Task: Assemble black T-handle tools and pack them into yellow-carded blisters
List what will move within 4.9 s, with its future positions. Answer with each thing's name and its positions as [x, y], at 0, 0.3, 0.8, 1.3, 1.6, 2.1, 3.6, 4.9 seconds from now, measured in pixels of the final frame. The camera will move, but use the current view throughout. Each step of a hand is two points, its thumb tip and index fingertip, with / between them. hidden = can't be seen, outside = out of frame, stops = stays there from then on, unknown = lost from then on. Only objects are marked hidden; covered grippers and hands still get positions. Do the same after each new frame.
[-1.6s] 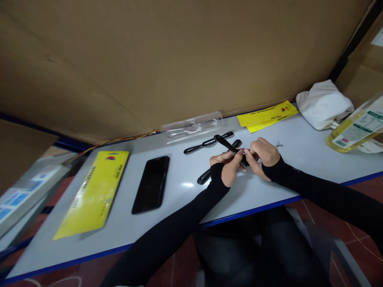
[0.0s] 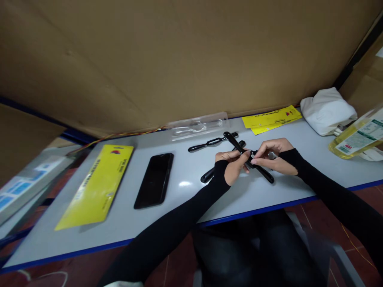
right hand: [248, 164]/[257, 160] [249, 160]/[258, 151] [256, 164]/[252, 153] [253, 161]/[250, 146] [250, 162]/[247, 151] [252, 159]/[252, 156] [253, 163]/[254, 154] [255, 166]/[260, 160]

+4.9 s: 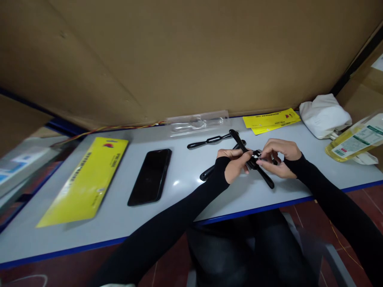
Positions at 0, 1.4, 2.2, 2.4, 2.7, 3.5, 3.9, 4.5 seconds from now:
right hand: [256, 165]/[262, 160] [259, 168]/[260, 161] [259, 166]/[260, 164] [259, 163]/[256, 155] [258, 165]/[261, 163] [258, 163]/[251, 149] [259, 162]/[254, 153] [260, 164]/[254, 159]

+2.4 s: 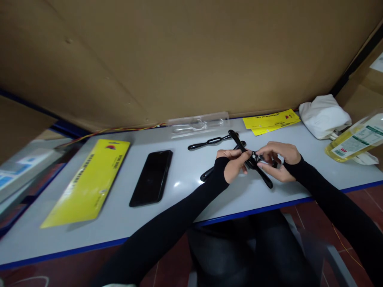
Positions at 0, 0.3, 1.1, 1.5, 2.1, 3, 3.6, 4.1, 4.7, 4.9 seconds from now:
black double-handled tool body: [251, 159] [250, 160] [250, 160] [250, 160] [250, 158] [253, 161] [250, 159] [252, 158] [252, 152] [249, 153]
left hand: [255, 151]/[251, 158] [256, 151]/[251, 160] [254, 151]/[251, 158] [254, 150]/[251, 159] [254, 149]/[252, 154] [261, 153]/[255, 160] [254, 150]/[251, 158] [257, 151]/[253, 161] [206, 126]/[207, 121] [195, 129]/[194, 121]
right hand: [259, 164]/[256, 156] [258, 166]/[261, 164] [258, 164]/[251, 150] [259, 163]/[254, 153] [260, 164]/[254, 160] [257, 162]/[253, 153] [252, 162]/[250, 150] [252, 159]/[253, 151] [250, 151]/[251, 152] [249, 154]/[248, 153]

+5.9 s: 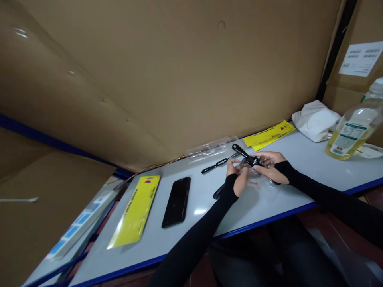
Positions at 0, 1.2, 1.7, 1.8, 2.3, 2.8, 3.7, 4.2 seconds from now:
black double-handled tool body: [251, 161] [250, 173] [250, 177] [250, 177] [253, 190] [254, 191] hidden hidden
clear plastic blister tray: [254, 172] [250, 176] [253, 177] [253, 177] [255, 190] [255, 190] [246, 185] hidden
yellow backing card: [267, 134] [267, 134] [271, 132] [271, 132] [276, 134] [282, 130] [247, 182] [248, 178]
left hand: [253, 165]/[239, 163] [251, 167]/[250, 160] [250, 168]/[250, 164] [250, 168]/[251, 164] [264, 188]/[260, 183] [265, 190]/[260, 184] [252, 161]/[256, 170] [255, 175]/[254, 172]

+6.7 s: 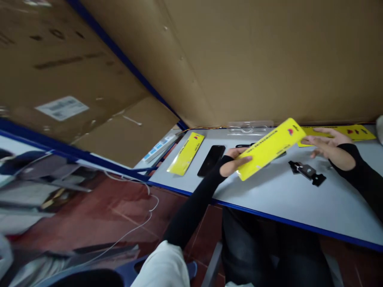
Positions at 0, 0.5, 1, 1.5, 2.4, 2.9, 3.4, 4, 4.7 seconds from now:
black double-handled tool body: [263, 162] [263, 162] [263, 162] [259, 164] [282, 159] [282, 158] [277, 156] [275, 158] [275, 159]
yellow backing card: [271, 149] [188, 157] [196, 153] stops
small silver blade: [308, 171] [308, 171] [308, 171] [309, 170] [299, 154] [284, 155] [279, 154] [278, 156] [278, 158]
left hand: [253, 157]/[254, 153] [185, 161]/[179, 162] [248, 151]/[242, 148] [264, 167]/[261, 159] [282, 158]/[274, 153] [285, 158]/[273, 154] [282, 154]/[271, 153] [280, 154]/[270, 154] [277, 156]/[270, 154]

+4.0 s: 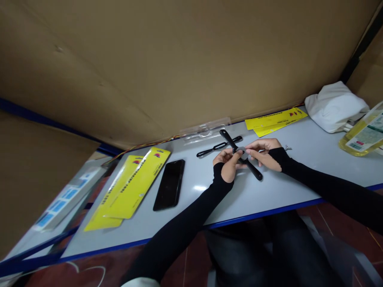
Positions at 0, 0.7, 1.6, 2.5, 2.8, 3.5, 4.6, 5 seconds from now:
small black cap plate: hidden [259, 159] [248, 154] [247, 154] [245, 154] [243, 156] [247, 159] [247, 161]
small silver screw: hidden hidden hidden hidden hidden hidden [254, 151] [247, 156]
left hand: [245, 149]/[236, 151] [243, 152]/[235, 152] [244, 153]/[238, 154] [243, 149]/[241, 150] [243, 148]/[240, 149] [243, 149]/[237, 152] [249, 154]/[240, 156] [252, 155]/[242, 157]
right hand: [243, 153]/[244, 150] [260, 157]/[257, 154] [246, 150]/[248, 150] [245, 151]/[242, 149] [245, 153]/[242, 149] [250, 142]/[249, 144] [251, 152]/[256, 154] [244, 158]/[255, 162]

